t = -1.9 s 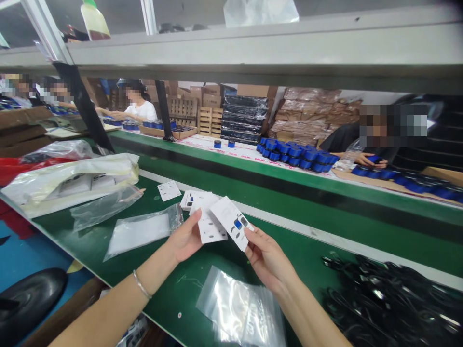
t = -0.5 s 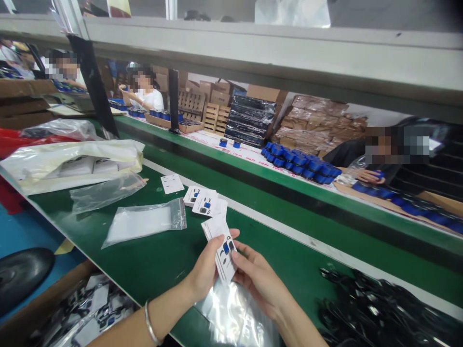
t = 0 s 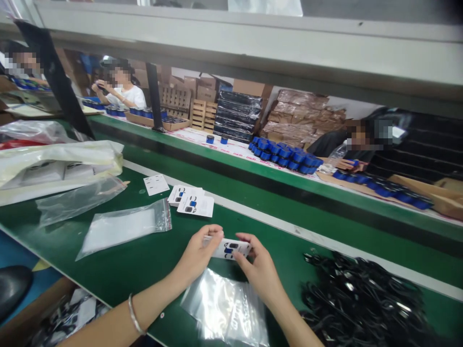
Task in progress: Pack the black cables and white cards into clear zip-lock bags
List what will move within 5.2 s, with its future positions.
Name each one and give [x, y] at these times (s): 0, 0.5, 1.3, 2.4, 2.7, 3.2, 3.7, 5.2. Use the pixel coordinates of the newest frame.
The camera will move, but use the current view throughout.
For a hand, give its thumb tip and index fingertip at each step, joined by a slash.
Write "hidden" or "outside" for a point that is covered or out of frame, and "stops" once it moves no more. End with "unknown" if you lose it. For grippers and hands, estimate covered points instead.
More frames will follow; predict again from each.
stack of white printed cards: [228, 249] [234, 250] [238, 256] [237, 256] [225, 245] [224, 247] [245, 242] [241, 249]
left hand: [222, 230]/[222, 229] [226, 227]/[223, 224] [218, 229]/[228, 224] [246, 283]/[242, 227] [229, 239]/[226, 223] [235, 241]/[221, 227] [244, 229]/[245, 232] [245, 238]/[245, 239]
right hand: [235, 249]/[239, 236] [238, 252]/[252, 227] [251, 268]/[244, 261] [245, 259]/[237, 252] [242, 252]/[233, 248] [235, 269]/[233, 245] [259, 242]/[253, 237] [247, 252]/[239, 242]

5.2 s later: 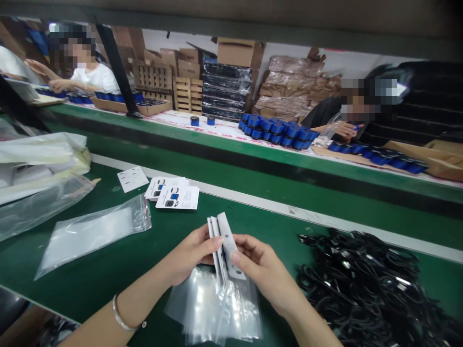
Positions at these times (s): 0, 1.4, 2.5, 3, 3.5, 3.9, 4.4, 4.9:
stack of white printed cards: [223, 248] [212, 244] [218, 247] [230, 228] [224, 242] [227, 242] [214, 312] outside
left hand: [225, 236]/[228, 234] [210, 226]/[221, 212] [209, 244]/[225, 220] [203, 214]/[211, 201] [211, 219]/[214, 220] [212, 224]/[220, 226] outside/[202, 229] [214, 272]/[237, 270]
right hand: [227, 253]/[222, 238] [231, 268]/[219, 253] [225, 250]/[226, 249] [241, 239]/[241, 238] [229, 250]/[239, 222] [234, 243]/[232, 248] [237, 314]/[224, 289] outside/[252, 344]

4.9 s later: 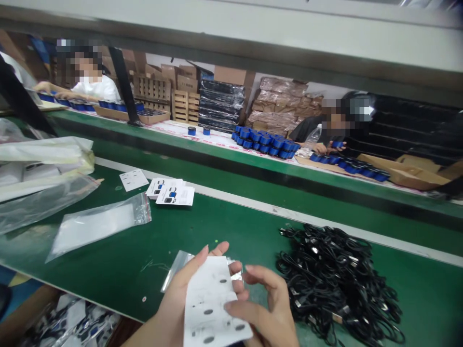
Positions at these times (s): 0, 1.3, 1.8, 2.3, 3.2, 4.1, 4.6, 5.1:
stack of white printed cards: [213, 304] [218, 311] [227, 309] [234, 296] [237, 305] [250, 230] [248, 231] [246, 230]
left hand: [207, 244]/[225, 245] [222, 311]/[236, 274] [234, 335]/[236, 308] [235, 306]/[240, 302] [227, 302]/[212, 345] [259, 295]/[256, 271] unknown
right hand: [236, 311]/[233, 294] [236, 333]/[221, 321] [240, 304]/[237, 333] [244, 296]/[236, 322] [241, 312]/[228, 339] [258, 235]/[255, 231] [253, 243]/[258, 243] [254, 274]/[254, 282]

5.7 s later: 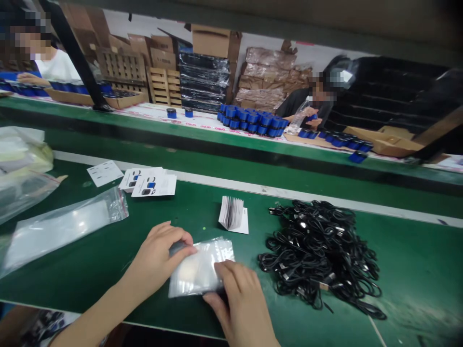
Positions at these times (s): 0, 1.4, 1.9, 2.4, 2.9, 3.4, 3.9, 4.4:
single white printed card: hidden hidden hidden hidden hidden [240, 219] [205, 292] [213, 277]
clear zip-lock bag: [203, 267] [211, 269] [212, 269] [208, 258] [200, 264] [199, 262] [194, 243] [190, 249]
left hand: [195, 245]/[190, 249] [213, 272]/[202, 291] [208, 277]/[200, 301] [201, 278]/[193, 299] [202, 270]/[188, 292] [201, 267]/[190, 292] [190, 247]/[188, 270] [181, 242]/[178, 266]
right hand: [212, 286]/[214, 266] [210, 284]/[225, 270] [223, 280]/[219, 298] [219, 280]/[217, 296] [238, 208]/[244, 221] [237, 212]/[237, 220] [221, 294]/[221, 309] [208, 298]/[205, 314]

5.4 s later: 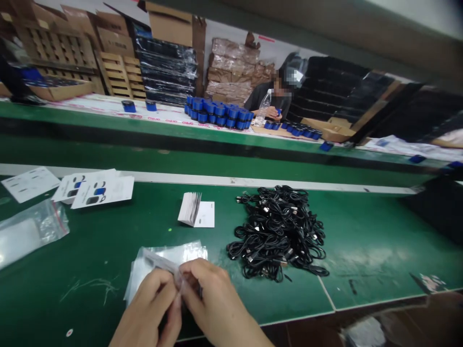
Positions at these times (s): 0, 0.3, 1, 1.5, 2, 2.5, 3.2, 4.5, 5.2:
single white printed card: [165, 262] [164, 260] [164, 261] [165, 266] [171, 268] [176, 279] [172, 306] [188, 295] [184, 324]
clear zip-lock bag: [165, 264] [166, 262] [165, 263] [167, 268] [173, 271] [178, 281] [173, 303] [188, 291] [186, 312]
coiled black cable: hidden [254, 234] [195, 279] [183, 275] [187, 281] [179, 279] [173, 305] [189, 294] [185, 320]
right hand: [188, 280]/[179, 278] [255, 229]/[251, 230] [194, 279]/[178, 282] [199, 305]/[182, 263] [197, 293]/[179, 281] [191, 292]/[191, 285] [193, 290]/[191, 274] [204, 269]/[203, 285] [191, 274]/[195, 299]

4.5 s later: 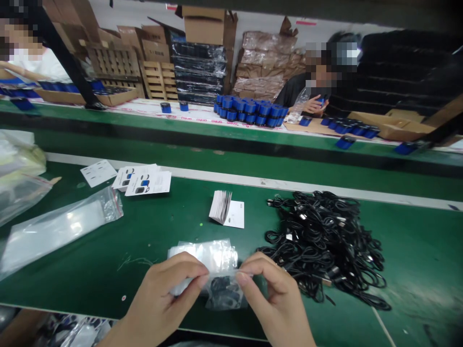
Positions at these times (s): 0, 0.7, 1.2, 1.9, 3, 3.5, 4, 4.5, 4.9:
single white printed card: [224, 293] [220, 320] [215, 319] [210, 324] hidden hidden hidden hidden hidden
clear zip-lock bag: [224, 289] [221, 309] [215, 311] [210, 318] hidden hidden hidden hidden hidden
coiled black cable: [225, 292] [221, 316] [216, 317] [210, 322] hidden hidden hidden hidden hidden
clear zip-lock bag: hidden hidden hidden hidden [191, 285] [196, 261] [202, 265] [182, 298] [200, 292]
pile of clear zip-lock bags: [203, 260] [203, 260] [203, 260] [203, 260] [203, 260] [196, 266] [203, 265] [200, 250] [200, 250]
left hand: [204, 274]/[209, 282] [214, 273]/[215, 292] [218, 283]/[220, 293] [205, 289]/[206, 307] unknown
right hand: [240, 270]/[239, 286] [226, 272]/[229, 298] [227, 284]/[226, 300] [223, 292]/[225, 311] [207, 304]/[200, 315] [224, 276]/[215, 277] [226, 278]/[218, 281] [206, 303]/[198, 309] [228, 288]/[218, 288]

